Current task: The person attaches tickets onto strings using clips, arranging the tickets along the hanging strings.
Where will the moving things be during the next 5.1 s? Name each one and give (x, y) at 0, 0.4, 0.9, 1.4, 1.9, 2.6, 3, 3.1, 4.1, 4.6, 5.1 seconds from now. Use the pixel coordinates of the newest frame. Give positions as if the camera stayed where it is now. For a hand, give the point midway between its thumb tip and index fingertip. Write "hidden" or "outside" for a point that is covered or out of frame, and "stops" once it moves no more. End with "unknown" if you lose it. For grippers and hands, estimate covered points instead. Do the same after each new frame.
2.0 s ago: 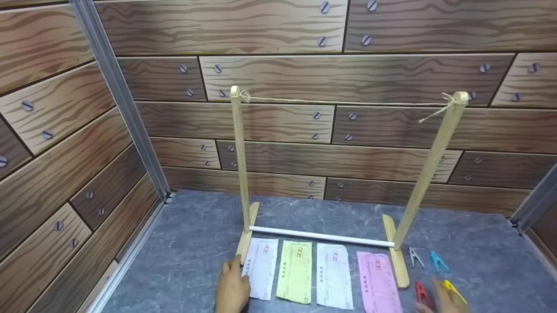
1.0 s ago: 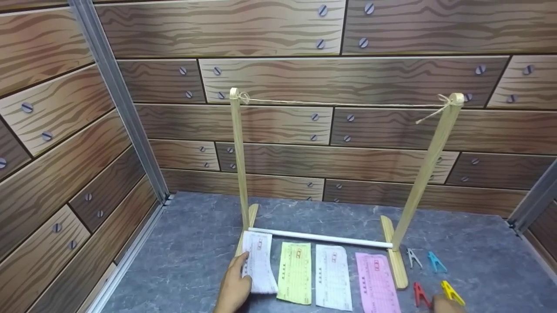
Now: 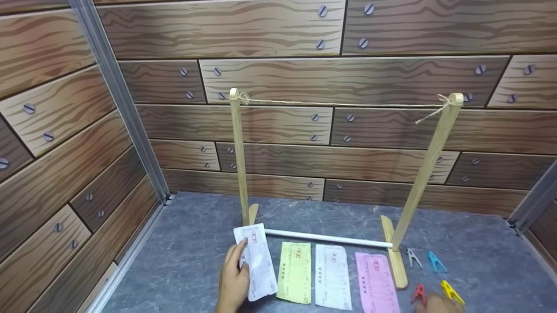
white paper ticket: (257, 262) (256, 259) (253, 259) (248, 249) (252, 240) (258, 227) (261, 218) (261, 216) (262, 197) (264, 181) (260, 155)
red clip: (419, 294) (419, 293) (417, 291) (416, 289) (416, 275) (417, 257) (418, 248) (418, 246) (404, 229) (390, 221) (368, 186)
left hand: (256, 253) (256, 250) (254, 246) (250, 234) unknown

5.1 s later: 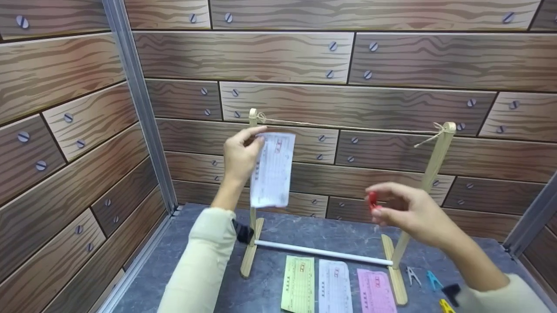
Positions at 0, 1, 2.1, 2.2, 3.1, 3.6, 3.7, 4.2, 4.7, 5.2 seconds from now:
white paper ticket: (273, 170) (280, 155) (283, 160) (278, 161) (273, 152) stops
red clip: (372, 201) (336, 148) (276, 121) stops
left hand: (274, 139) (276, 129) (274, 129) (274, 130) (270, 127) (267, 153) (267, 164) (270, 225) (290, 262) (299, 264)
right hand: (375, 206) (335, 152) (279, 122) (278, 123) (337, 115) (395, 162) (403, 177) (429, 239) (426, 277) (419, 282)

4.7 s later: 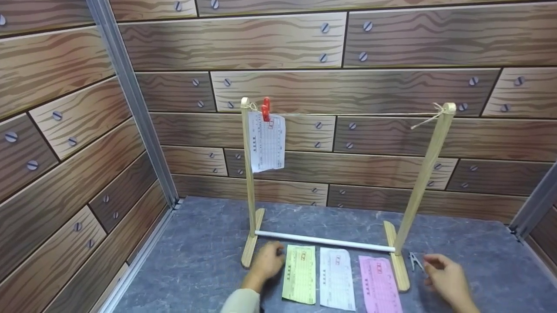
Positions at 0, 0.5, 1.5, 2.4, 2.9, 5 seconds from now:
green paper ticket: (299, 274) (299, 276) (296, 277) (292, 280) (289, 276) (308, 198)
grey clip: (415, 262) (415, 260) (412, 253) (412, 236) (408, 224) (394, 179)
left hand: (291, 251) (300, 253) (290, 252) (290, 253) (290, 245) (309, 169)
right hand: (428, 262) (421, 268) (425, 257) (422, 236) (413, 221) (396, 179)

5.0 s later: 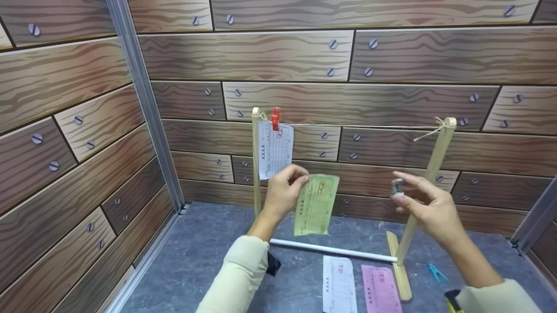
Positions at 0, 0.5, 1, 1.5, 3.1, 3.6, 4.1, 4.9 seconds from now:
green paper ticket: (315, 204) (322, 165) (321, 161) (318, 166) stops
grey clip: (398, 188) (397, 167) (395, 165) (382, 155) (314, 135) (315, 132) stops
left hand: (316, 177) (317, 133) (314, 134) (312, 138) (311, 142) (310, 142) (313, 138) (308, 142)
right hand: (400, 189) (399, 171) (396, 168) (384, 158) (319, 130) (318, 133) (337, 122) (399, 140)

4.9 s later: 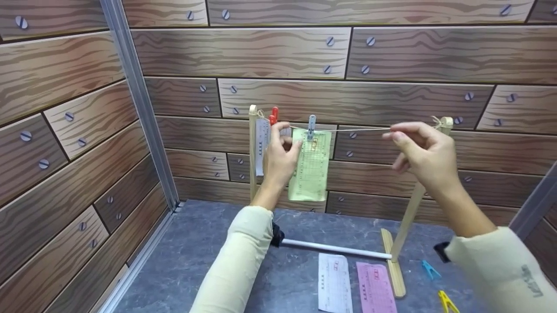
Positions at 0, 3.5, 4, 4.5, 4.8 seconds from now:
yellow clip: (447, 302) hidden hidden hidden (448, 281)
left hand: (305, 140) (321, 268) stops

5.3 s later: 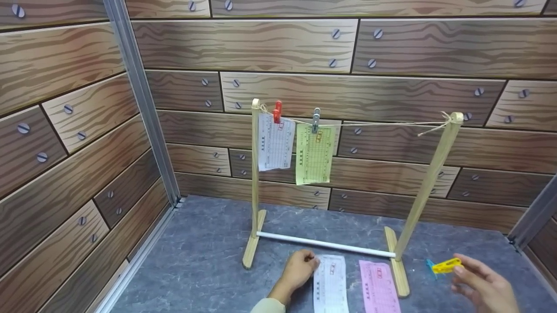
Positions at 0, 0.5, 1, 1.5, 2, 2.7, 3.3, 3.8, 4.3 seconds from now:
white paper ticket: (331, 284) (333, 272) (340, 249) (345, 229) (348, 205) (352, 164) (365, 157) stops
yellow clip: (446, 266) (438, 246) (422, 233) (412, 218) (397, 200) (397, 192) (407, 191) (407, 183) (408, 179)
left hand: (325, 262) (329, 244) (336, 224) (342, 203) (345, 180) (344, 142) (356, 131) (354, 136) (354, 136)
right hand: (456, 260) (449, 244) (432, 231) (420, 217) (405, 200) (405, 191) (415, 190) (416, 183) (417, 178)

